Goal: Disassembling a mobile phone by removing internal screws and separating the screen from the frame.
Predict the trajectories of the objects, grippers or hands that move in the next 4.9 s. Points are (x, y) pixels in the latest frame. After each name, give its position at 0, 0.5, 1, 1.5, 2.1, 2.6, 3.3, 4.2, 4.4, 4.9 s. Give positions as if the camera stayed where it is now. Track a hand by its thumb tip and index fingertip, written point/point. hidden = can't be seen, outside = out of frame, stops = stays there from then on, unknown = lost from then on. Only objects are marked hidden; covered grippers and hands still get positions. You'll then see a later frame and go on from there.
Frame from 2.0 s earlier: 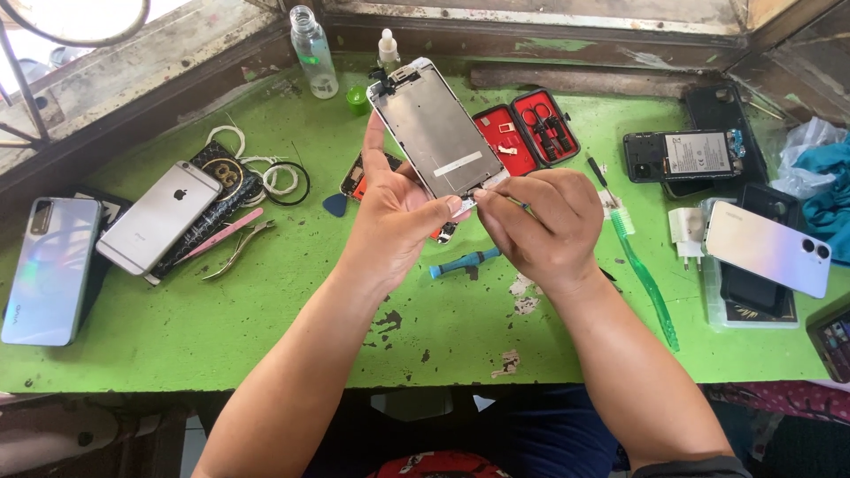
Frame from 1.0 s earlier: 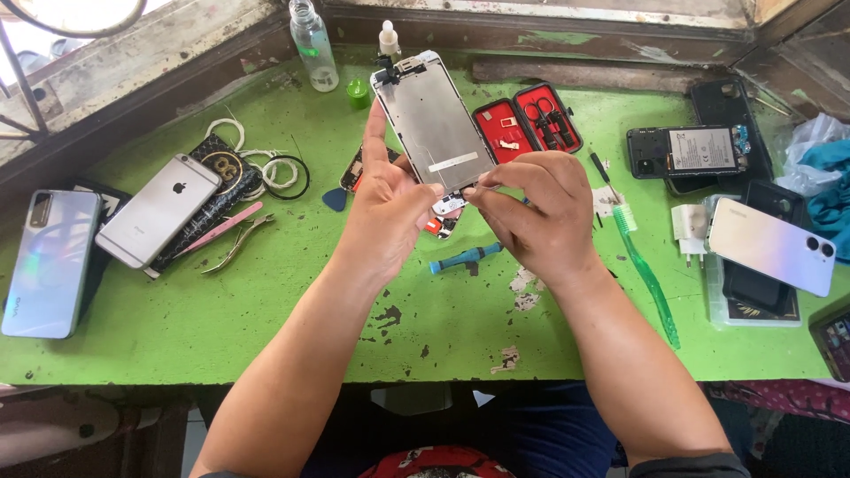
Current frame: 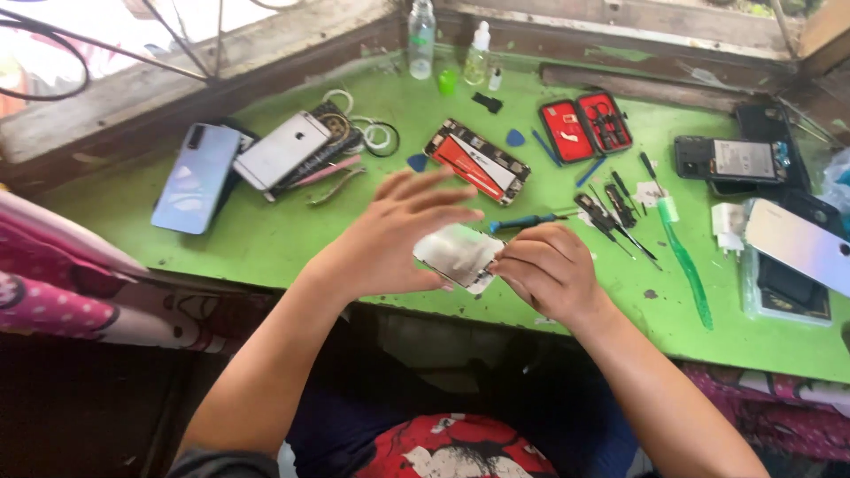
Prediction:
white phone screen assembly with metal backplate: (458, 255) (462, 248) (457, 239) (450, 241) (442, 236) stops
left hand: (448, 293)/(481, 219) (450, 284)/(470, 223) (450, 283)/(457, 225) (452, 271)/(454, 229) (465, 284)/(475, 262) stops
right hand: (496, 266)/(494, 262) (504, 253)/(502, 261) (541, 230)/(538, 226) (513, 266)/(508, 253) (494, 270)/(495, 255) (495, 269)/(498, 261) (494, 271)/(493, 266) (491, 273)/(487, 267) stops

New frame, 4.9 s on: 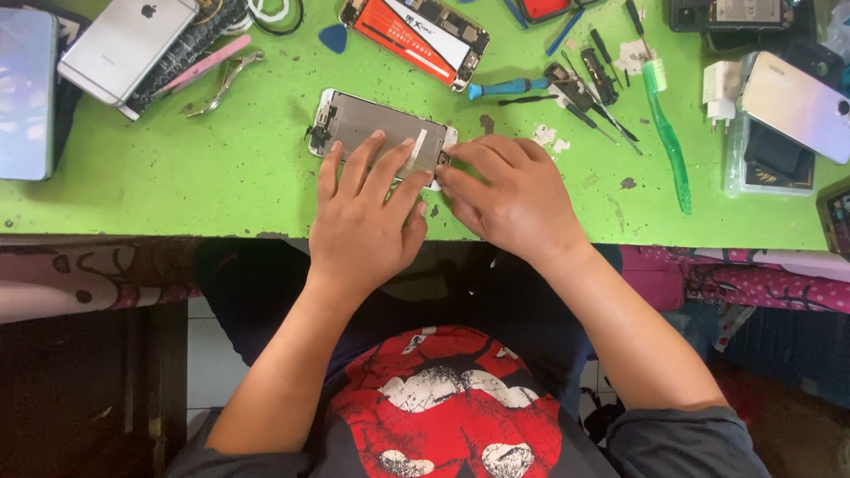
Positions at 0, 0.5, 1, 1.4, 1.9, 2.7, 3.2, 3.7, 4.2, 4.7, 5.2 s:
left hand: (420, 200)/(427, 174) (419, 200)/(427, 176) (418, 199)/(426, 175) (417, 200)/(425, 173) (419, 197)/(424, 176) (414, 200)/(436, 174) (424, 200)/(433, 175) (419, 193)/(423, 170) (434, 168)/(433, 169) (443, 172)/(442, 161) (441, 169)/(438, 170)
right hand: (450, 183)/(440, 175) (449, 184)/(448, 169) (439, 187)/(444, 176) (443, 184)/(438, 174) (453, 178)/(450, 162) (455, 177)/(450, 164) (455, 175)/(451, 166) (455, 175)/(447, 166) (480, 163)/(479, 113) (483, 161)/(484, 112) (459, 167)/(457, 146)

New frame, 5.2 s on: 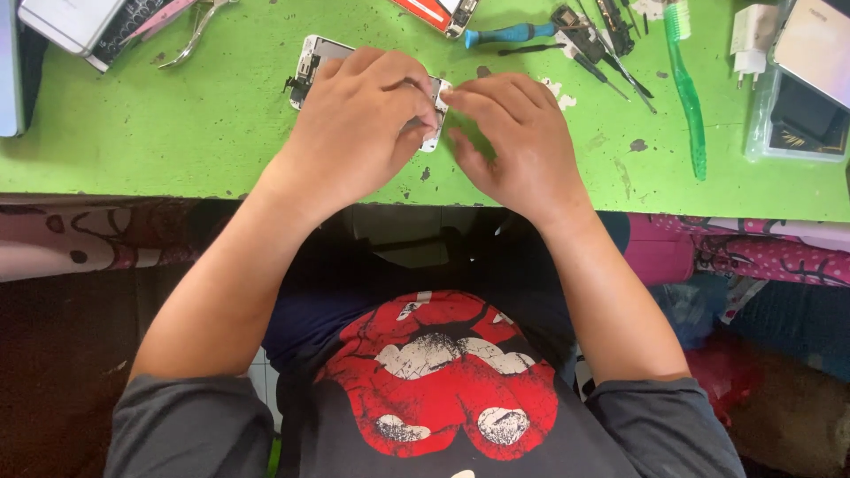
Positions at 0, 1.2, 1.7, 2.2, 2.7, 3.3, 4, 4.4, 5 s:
left hand: (430, 126)/(427, 127) (419, 172)/(403, 131) (424, 169)/(410, 130) (423, 167)/(420, 132) (429, 175)/(423, 129) (438, 176)/(422, 130) (422, 161)/(411, 106) (392, 148)/(432, 44) (397, 143)/(423, 41)
right hand: (450, 123)/(447, 99) (444, 122)/(439, 123) (439, 118)/(441, 127) (442, 119)/(441, 126) (453, 108)/(446, 112) (453, 112)/(445, 121) (443, 115)/(447, 124) (472, 98)/(457, 83) (434, 117)/(417, 82)

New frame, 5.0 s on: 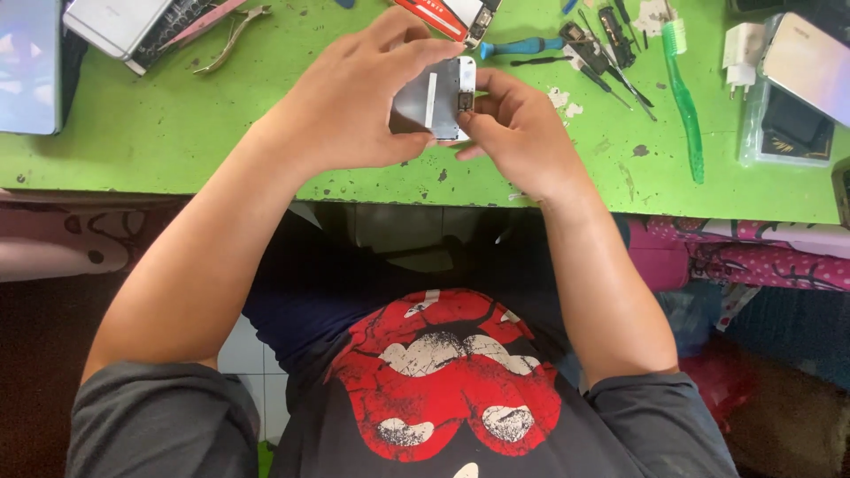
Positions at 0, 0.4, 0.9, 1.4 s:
right hand: (461, 117)/(445, 85) (459, 116)/(433, 88) (468, 112)/(443, 80) (548, 94)/(543, 55)

